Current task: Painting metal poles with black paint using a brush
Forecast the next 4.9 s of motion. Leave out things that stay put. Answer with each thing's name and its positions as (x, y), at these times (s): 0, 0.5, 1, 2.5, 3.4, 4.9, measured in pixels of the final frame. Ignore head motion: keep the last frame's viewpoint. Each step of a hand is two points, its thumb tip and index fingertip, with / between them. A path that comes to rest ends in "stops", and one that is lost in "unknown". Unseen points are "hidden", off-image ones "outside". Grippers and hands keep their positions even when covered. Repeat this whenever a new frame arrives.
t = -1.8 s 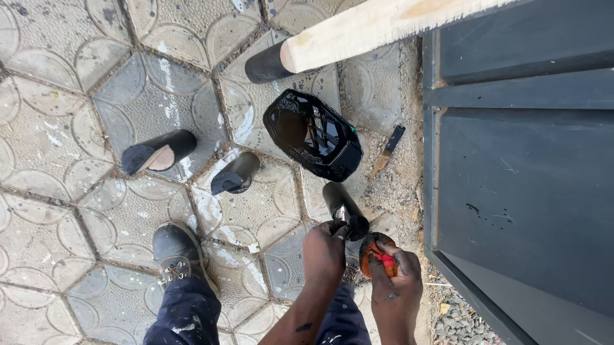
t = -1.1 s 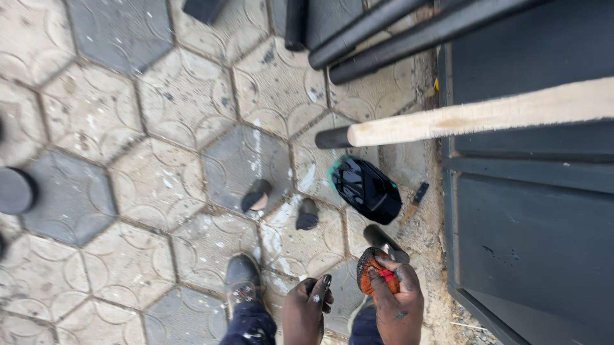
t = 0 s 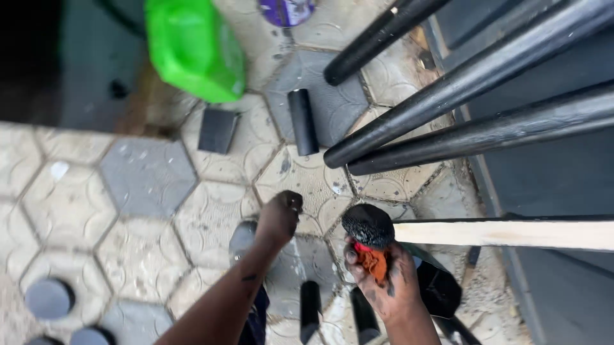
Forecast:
orange cloth paint pad with blackened end: (369, 238) (342, 173) (368, 209) (329, 245) (316, 232) (411, 267)
short black wooden cylinder with notched end: (303, 122) (322, 106) (308, 180) (302, 236) (291, 248) (328, 254)
left hand: (289, 214)/(299, 211) (321, 109)/(303, 92) (314, 199)/(310, 182) (305, 257)/(301, 237) (279, 281)/(281, 259) (324, 278)/(316, 266)
right hand: (388, 242)/(353, 235) (355, 183)/(341, 176) (371, 214)/(383, 209) (330, 250)/(330, 238) (317, 233)/(316, 228) (415, 264)/(415, 268)

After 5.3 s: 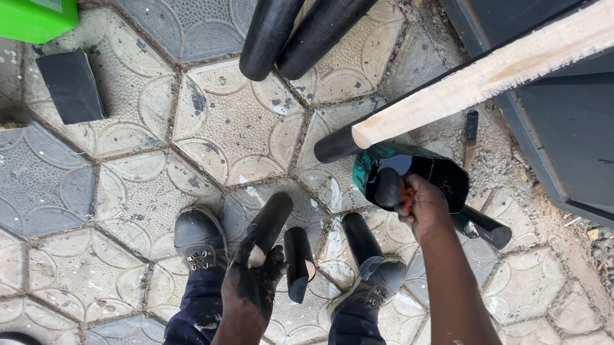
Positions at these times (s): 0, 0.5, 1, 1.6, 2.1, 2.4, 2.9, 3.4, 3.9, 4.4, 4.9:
orange cloth paint pad with blackened end: (393, 191) (380, 193) (302, 202) (199, 228) (218, 202) (213, 206) (204, 219) (247, 195) (256, 172) (258, 197) (258, 208)
short black wooden cylinder with notched end: (268, 227) (259, 229) (234, 203) (220, 193) (219, 194) (215, 190) (232, 199) (226, 209) (225, 204) (234, 207) (248, 211)
left hand: (262, 256)/(259, 245) (249, 266)/(248, 260) (217, 231)/(232, 232) (200, 229)/(202, 220) (195, 222)/(200, 215) (188, 219)/(199, 213) (218, 243)/(213, 232) (217, 244)/(210, 226) (217, 240)/(219, 240) (236, 249)/(233, 243) (252, 262)/(251, 238)
right hand: (406, 179)/(410, 190) (392, 185)/(390, 190) (316, 195)/(306, 194) (203, 229)/(191, 220) (221, 210)/(214, 205) (212, 206)/(207, 203) (208, 221)/(195, 209) (241, 197)/(242, 199) (259, 174)/(255, 165) (256, 192)/(254, 188) (250, 203)/(252, 205)

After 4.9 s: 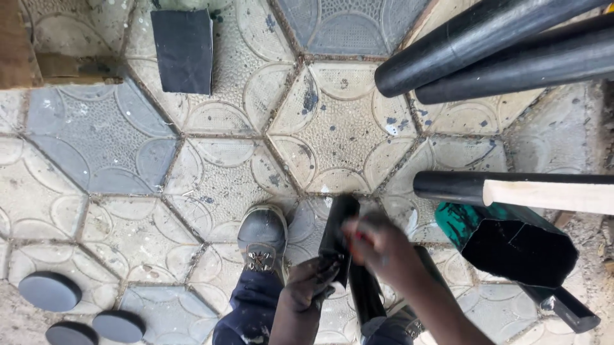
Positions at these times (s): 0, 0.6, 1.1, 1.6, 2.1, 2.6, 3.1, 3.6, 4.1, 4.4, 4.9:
orange cloth paint pad with blackened end: (355, 240) (351, 220) (345, 204) (373, 182) (345, 270) (338, 246) (327, 216) (315, 244) (345, 251) (388, 226) (339, 215)
short black wooden cylinder with notched end: (337, 236) (341, 244) (347, 245) (332, 228) (323, 226) (314, 222) (306, 212) (300, 200) (319, 191) (329, 186) (330, 182)
left hand: (332, 290)/(341, 269) (329, 291)/(354, 273) (332, 305)/(361, 276) (329, 267)/(331, 261) (315, 262)/(313, 255) (297, 257)/(292, 244) (280, 244)/(280, 236) (270, 243)/(272, 245) (300, 231)/(306, 233) (318, 221)/(321, 235) (318, 237)/(320, 243)
right hand: (352, 235)/(343, 231) (361, 232)/(342, 223) (349, 206)/(337, 202) (375, 179)/(373, 170) (344, 281)/(345, 262) (339, 248)/(331, 243) (331, 224)/(325, 218) (317, 240)/(310, 235) (353, 250)/(341, 240) (389, 225)/(389, 213) (338, 234)/(325, 216)

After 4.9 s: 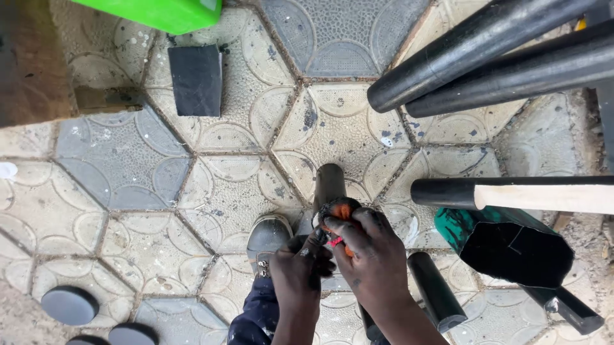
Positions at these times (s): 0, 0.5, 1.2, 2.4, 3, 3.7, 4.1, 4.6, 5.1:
orange cloth paint pad with blackened end: (338, 218) (332, 230) (320, 225) (340, 253) (343, 242) (360, 254) (409, 286) (490, 232) (492, 246)
short black wooden cylinder with notched end: (330, 190) (326, 194) (327, 193) (320, 199) (323, 205) (329, 217) stops
left hand: (321, 240)/(323, 245) (307, 232)/(304, 250) (279, 237)/(319, 230) (309, 235)/(309, 247) (316, 231)/(308, 224) (331, 236)/(329, 233) (319, 239)/(323, 239) (409, 344)/(407, 333) (375, 295)/(387, 310)
right hand: (338, 236)/(326, 219) (336, 266)/(326, 251) (316, 245)/(311, 231) (335, 266)/(340, 256) (338, 252)/(336, 239) (356, 268)/(355, 260) (413, 290)/(415, 272) (494, 237)/(493, 230) (502, 233)/(511, 241)

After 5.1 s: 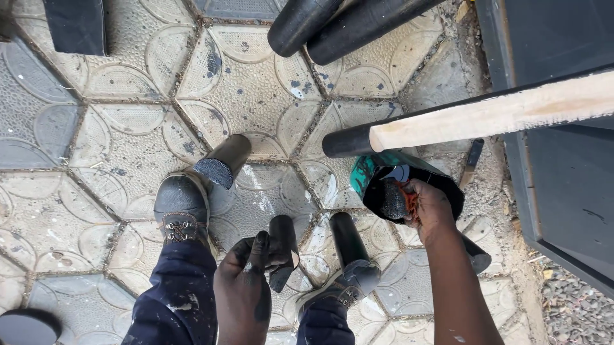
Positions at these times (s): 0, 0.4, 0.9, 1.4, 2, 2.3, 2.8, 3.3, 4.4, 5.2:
orange cloth paint pad with blackened end: (398, 199) (382, 194) (382, 194) (373, 205) (265, 170) (239, 178) (234, 129) (242, 181) (187, 178) (244, 166)
short black wooden cylinder with notched end: (223, 163) (223, 163) (223, 163) (223, 163) (221, 162) (220, 158) (221, 156) (198, 155) (189, 165) (203, 180)
left hand: (262, 236)/(277, 252) (256, 232)/(266, 236) (222, 219)/(227, 217) (208, 198)/(214, 194) (216, 189)/(218, 183) (212, 186)/(214, 184) (213, 182)/(216, 177) (167, 183)/(178, 182) (155, 196)/(156, 190) (179, 209)/(185, 198)
right hand: (407, 187)/(413, 193) (392, 185)/(384, 193) (396, 194)/(399, 200) (387, 197)/(388, 208) (268, 166)/(260, 160) (231, 171)/(236, 176) (227, 121)/(229, 130) (242, 182)/(244, 174) (189, 176)/(180, 169) (244, 166)/(242, 162)

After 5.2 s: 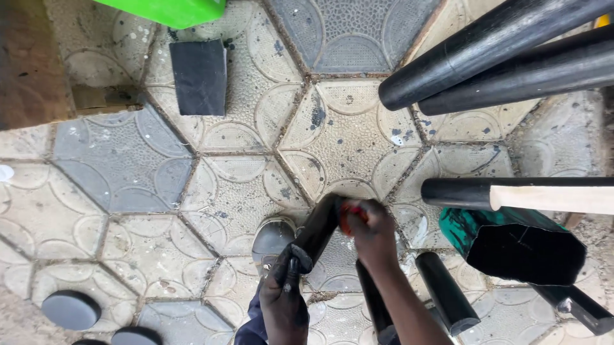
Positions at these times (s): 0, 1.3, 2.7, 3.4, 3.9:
orange cloth paint pad with blackened end: (350, 216) (358, 215) (365, 215) (368, 238) (337, 227)
short black wooden cylinder with notched end: (317, 233) (338, 246) (345, 250) (354, 249) (311, 226)
left hand: (295, 261)/(297, 248) (341, 289)/(344, 276) (342, 290)/(347, 277) (359, 286)/(366, 271) (288, 255)/(285, 243)
right hand: (352, 217)/(347, 211) (360, 211)/(351, 203) (367, 210)/(360, 204) (357, 237)/(354, 246) (339, 224)/(335, 217)

